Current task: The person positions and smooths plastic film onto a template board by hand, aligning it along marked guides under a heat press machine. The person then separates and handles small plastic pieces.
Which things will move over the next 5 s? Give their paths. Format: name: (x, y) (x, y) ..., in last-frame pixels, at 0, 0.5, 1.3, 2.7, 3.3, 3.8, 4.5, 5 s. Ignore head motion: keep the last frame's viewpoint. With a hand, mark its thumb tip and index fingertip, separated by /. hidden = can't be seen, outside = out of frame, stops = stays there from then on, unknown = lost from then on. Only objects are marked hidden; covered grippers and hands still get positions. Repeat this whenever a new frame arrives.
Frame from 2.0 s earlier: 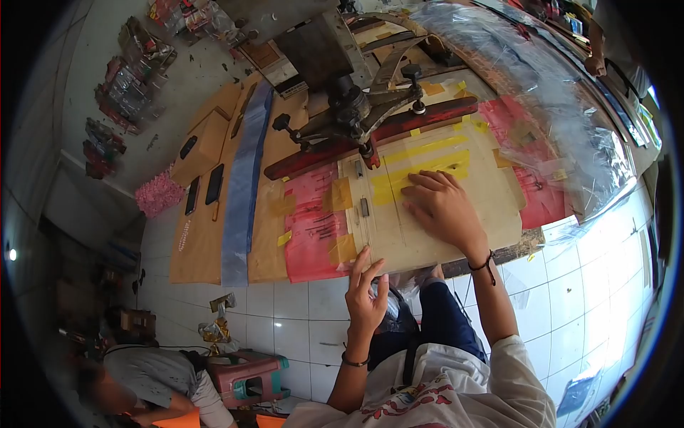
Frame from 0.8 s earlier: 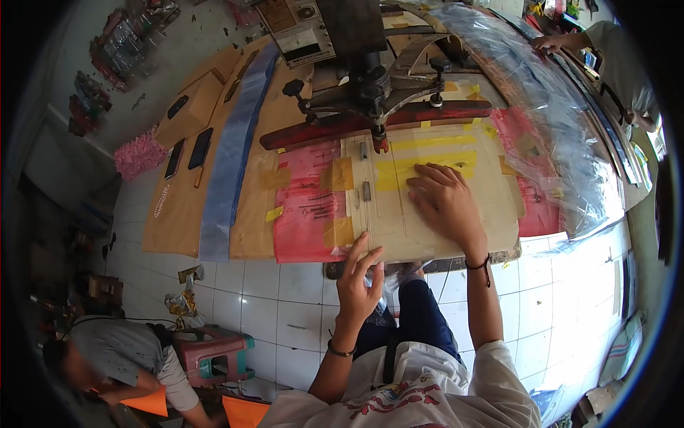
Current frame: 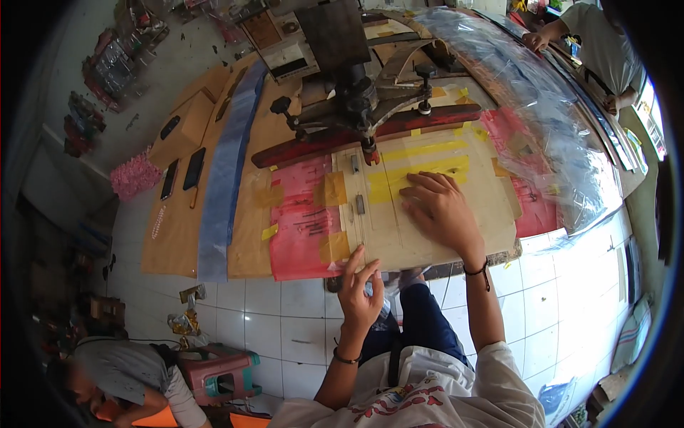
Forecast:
clear plastic film strip: (387, 236) (388, 234) (390, 238) (395, 259) (407, 257) (438, 260) (497, 301) (460, 312)
left hand: (376, 273)/(376, 259) (376, 271)/(377, 258) (376, 272)/(375, 258) (395, 299)/(366, 270) (413, 304)/(411, 297) (414, 308)/(412, 295) (384, 290)/(382, 287) (315, 289)/(314, 287)
right hand: (411, 205)/(409, 193) (406, 205)/(403, 190) (396, 214)/(393, 185) (407, 200)/(408, 192) (404, 210)/(425, 177) (497, 188)/(496, 163) unknown

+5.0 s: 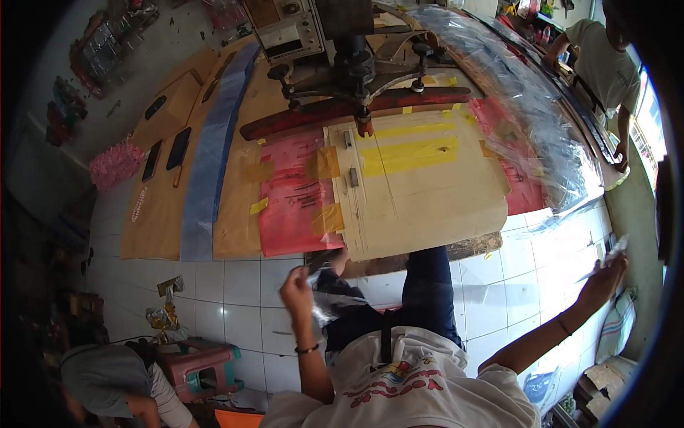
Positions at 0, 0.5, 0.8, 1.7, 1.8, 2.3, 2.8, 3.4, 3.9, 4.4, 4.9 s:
clear plastic film strip: (454, 287) (241, 298) (365, 272) (402, 256) (402, 255) (412, 239) (411, 221) (401, 210) (397, 211) stops
left hand: (303, 270)/(301, 269) (204, 311)/(200, 304) (329, 285)/(329, 278) (384, 257)/(379, 232) (382, 248)/(380, 224) (392, 246)/(391, 221) (388, 239)/(392, 218) (391, 237)/(382, 211) (391, 242)/(377, 210) stops
right hand: (611, 262)/(617, 253) (459, 275)/(448, 250) (375, 294)/(364, 247) (429, 227)/(423, 203) (427, 228)/(422, 204) (424, 214)/(424, 188) (423, 178)/(421, 160) (386, 173)/(388, 146) (386, 193)/(386, 163) (382, 175)/(383, 147) (379, 170)/(380, 144)

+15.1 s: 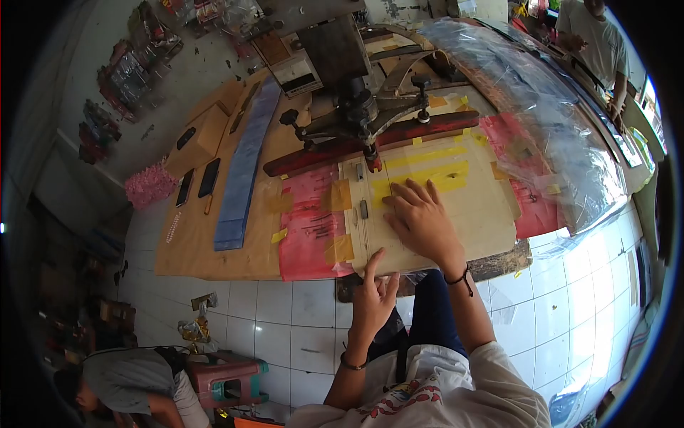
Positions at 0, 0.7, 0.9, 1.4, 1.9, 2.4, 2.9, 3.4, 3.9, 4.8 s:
left hand: (397, 275)/(379, 249) (393, 276)/(378, 248) (386, 277)/(369, 248) (381, 279)/(374, 256) (383, 278)/(375, 256) (384, 279)/(374, 256) (386, 280)/(375, 255) (385, 273)/(373, 247) stops

